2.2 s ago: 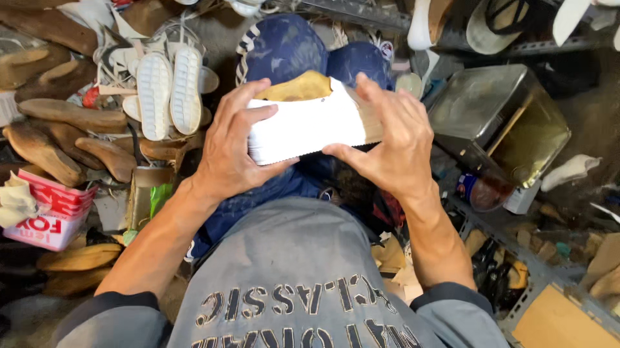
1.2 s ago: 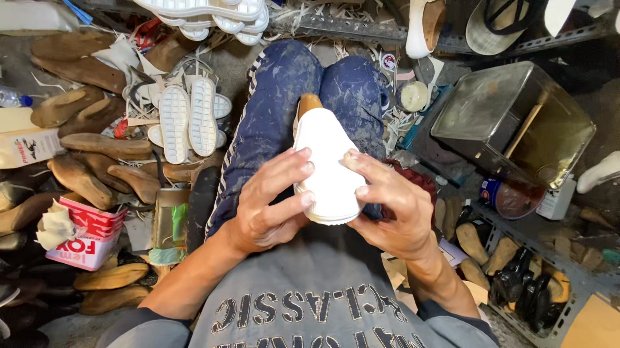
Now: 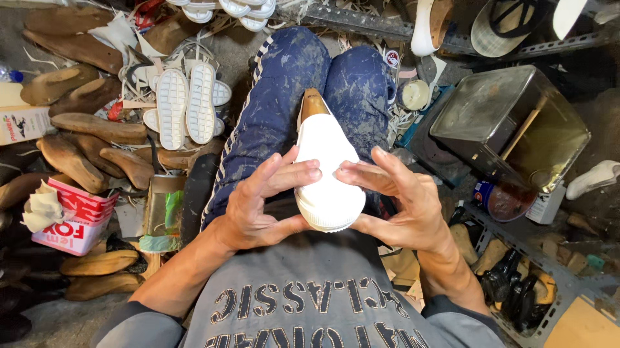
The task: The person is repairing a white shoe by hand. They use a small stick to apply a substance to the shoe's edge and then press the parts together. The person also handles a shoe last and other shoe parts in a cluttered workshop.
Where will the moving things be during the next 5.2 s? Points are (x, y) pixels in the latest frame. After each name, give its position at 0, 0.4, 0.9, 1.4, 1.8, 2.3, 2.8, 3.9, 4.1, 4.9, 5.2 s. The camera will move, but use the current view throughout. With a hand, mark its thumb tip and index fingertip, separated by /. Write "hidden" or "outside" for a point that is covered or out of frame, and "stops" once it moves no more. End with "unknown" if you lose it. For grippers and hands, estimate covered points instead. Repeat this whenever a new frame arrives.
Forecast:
white slip-on shoe upper on wooden last: (325, 162) (324, 169) (320, 170) (322, 166) (329, 162) (297, 134) (271, 126) (299, 137) (295, 136) (257, 140) (254, 142)
white rubber sole: (330, 225) (329, 236) (322, 233) (322, 227) (330, 218) (311, 203) (287, 195) (305, 209) (297, 209) (257, 217) (266, 203)
thin yellow stick: hidden hidden hidden hidden hidden hidden hidden (392, 225) (373, 226) (326, 204) (325, 180)
left hand: (321, 230)/(280, 159) (323, 234)/(278, 161) (314, 233)/(232, 161) (329, 236)/(324, 189) (338, 225)/(337, 169) (318, 211)/(306, 151) (299, 197)/(267, 132) (316, 206)/(280, 145) (309, 207)/(273, 146) (258, 217)/(215, 167) (243, 224)/(221, 187)
right hand: (344, 224)/(373, 153) (346, 240)/(398, 166) (337, 234)/(388, 163) (332, 231)/(372, 160) (355, 235)/(378, 148) outside outside (391, 239)/(362, 222) (378, 238)/(348, 226) (328, 200)/(302, 207) (323, 181)/(302, 188)

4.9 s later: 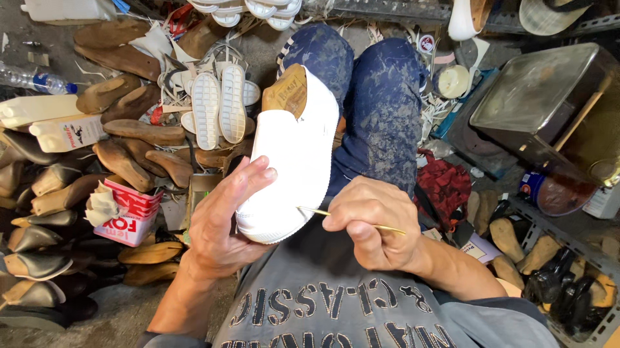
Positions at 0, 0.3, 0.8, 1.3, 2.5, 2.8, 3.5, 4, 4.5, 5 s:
white slip-on shoe upper on wooden last: (289, 155) (285, 156) (275, 159) (270, 160) (263, 155) (261, 152) (323, 126) (295, 200) (311, 205) (296, 213)
white rubber sole: (291, 230) (298, 216) (297, 199) (295, 194) (286, 182) (281, 181) (323, 175) (302, 256) (329, 263) (307, 267)
thin yellow stick: (358, 221) (356, 195) (346, 185) (351, 151) (363, 106) (356, 97) (424, 150) (359, 178) (420, 329) (395, 298)
left hand: (292, 227)/(250, 185) (278, 235)/(256, 202) (267, 241)/(238, 210) (259, 241)/(228, 212) (232, 224)/(211, 205) (224, 219)/(207, 199) (313, 178)/(278, 123) (319, 266)/(291, 171) (343, 274)/(336, 177) (328, 274)/(298, 183)
right hand: (360, 219)/(334, 222) (355, 197)/(333, 201) (347, 183)/(327, 185) (349, 153)/(332, 162) (371, 103)/(347, 115) (365, 94)/(342, 104) (438, 206)/(407, 166) (330, 261)/(346, 171) outside/(388, 297) (384, 329)/(360, 272)

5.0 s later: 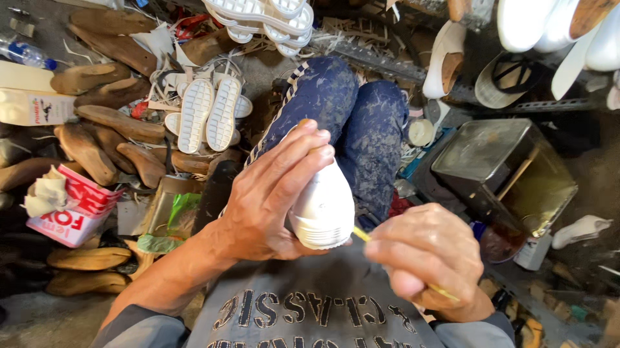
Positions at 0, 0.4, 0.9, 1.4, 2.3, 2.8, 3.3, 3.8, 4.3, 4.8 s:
white slip-on shoe upper on wooden last: (320, 189) (291, 183) (258, 186) (253, 183) (240, 185) (232, 181) (226, 176) (222, 175) (219, 167) (239, 190)
white rubber sole: (324, 237) (291, 239) (273, 223) (269, 215) (255, 209) (242, 207) (232, 201) (227, 198) (218, 191) (251, 237)
thin yellow stick: (402, 265) (370, 234) (318, 218) (317, 195) (326, 173) (333, 150) (330, 151) (334, 141) (324, 142) (276, 173)
left hand: (340, 248)/(327, 161) (311, 246)/(273, 165) (266, 250)/(203, 185) (249, 255)/(187, 193) (224, 256)/(170, 198) (205, 247)/(155, 190) (191, 237)/(146, 178) (181, 223)/(141, 164) (187, 199)/(152, 140) (233, 194)/(196, 121)
right hand: (395, 286)/(368, 248) (378, 250)/(344, 233) (326, 217)/(298, 219) (320, 196)/(300, 197) (330, 171)/(311, 174) (337, 149)/(317, 157) (334, 145)/(313, 155) (342, 134)/(321, 147) (323, 145)/(307, 149) (272, 236)/(267, 192)

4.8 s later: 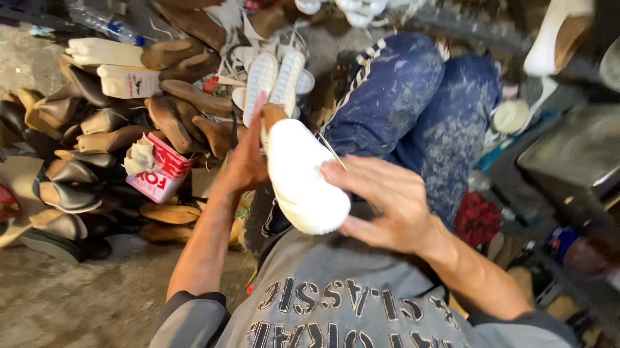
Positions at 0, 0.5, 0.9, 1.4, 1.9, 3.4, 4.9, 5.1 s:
white slip-on shoe upper on wooden last: (300, 172) (364, 195) (387, 192) (384, 152) (284, 88) (226, 92) (305, 176) (302, 253)
white rubber sole: (308, 220) (371, 249) (396, 243) (396, 183) (427, 147) (414, 27) hidden hidden
thin yellow stick: (341, 162) (418, 214) (459, 202) (485, 53) (440, 26) hidden hidden hidden
left hand: (293, 174)/(264, 98) (361, 270)/(316, 186) (335, 211)/(303, 116) (334, 178)/(346, 145) (252, 132)/(267, 105) (207, 140)/(210, 115) (283, 232)/(292, 172) (318, 285)/(301, 210)
right hand: (331, 226)/(330, 181) (380, 259)/(398, 218) (419, 262)/(437, 210) (457, 126)/(471, 72) (479, 79)/(457, 36) (412, 111)/(430, 30) (391, 210)/(381, 175) (438, 270)/(463, 246)

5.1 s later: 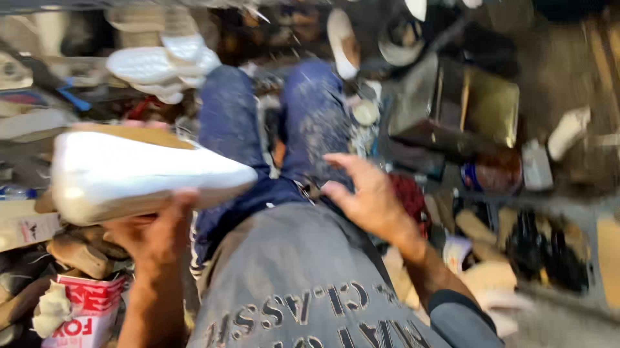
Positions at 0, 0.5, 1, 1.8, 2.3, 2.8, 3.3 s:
white slip-on shoe upper on wooden last: (145, 172) (162, 174) (251, 158) (275, 149) (278, 150) (290, 150) (280, 95)
dark metal pliers: hidden (380, 163) outside hidden hidden hidden hidden
left hand: (172, 192)/(129, 140) (208, 197)/(130, 138) (255, 178)/(218, 119) (285, 149)/(254, 87) (286, 148)/(259, 95) (287, 144)/(265, 91) (280, 102)/(243, 68)
right hand: (326, 190)/(327, 160) (388, 168)/(366, 156) outside (343, 97)/(341, 84) (309, 99)/(323, 67) (306, 100)/(321, 68) (301, 90)/(311, 62)

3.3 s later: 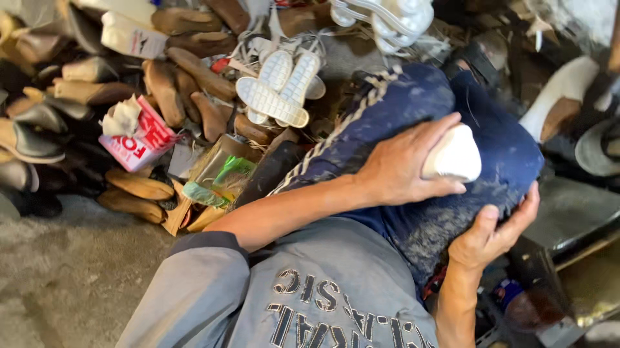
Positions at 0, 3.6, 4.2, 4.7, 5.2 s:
white slip-on shoe upper on wooden last: (453, 155) (418, 179) (414, 148) (417, 182) (413, 168)
left hand: (461, 197)/(457, 120) (215, 76)/(213, 80) (428, 188)/(446, 112) (446, 196)/(448, 132) (377, 168)/(383, 139)
right hand: (495, 213)/(535, 190) (488, 183)/(532, 150) (456, 240)/(463, 225) (459, 242)/(469, 230) (452, 217)/(479, 202)

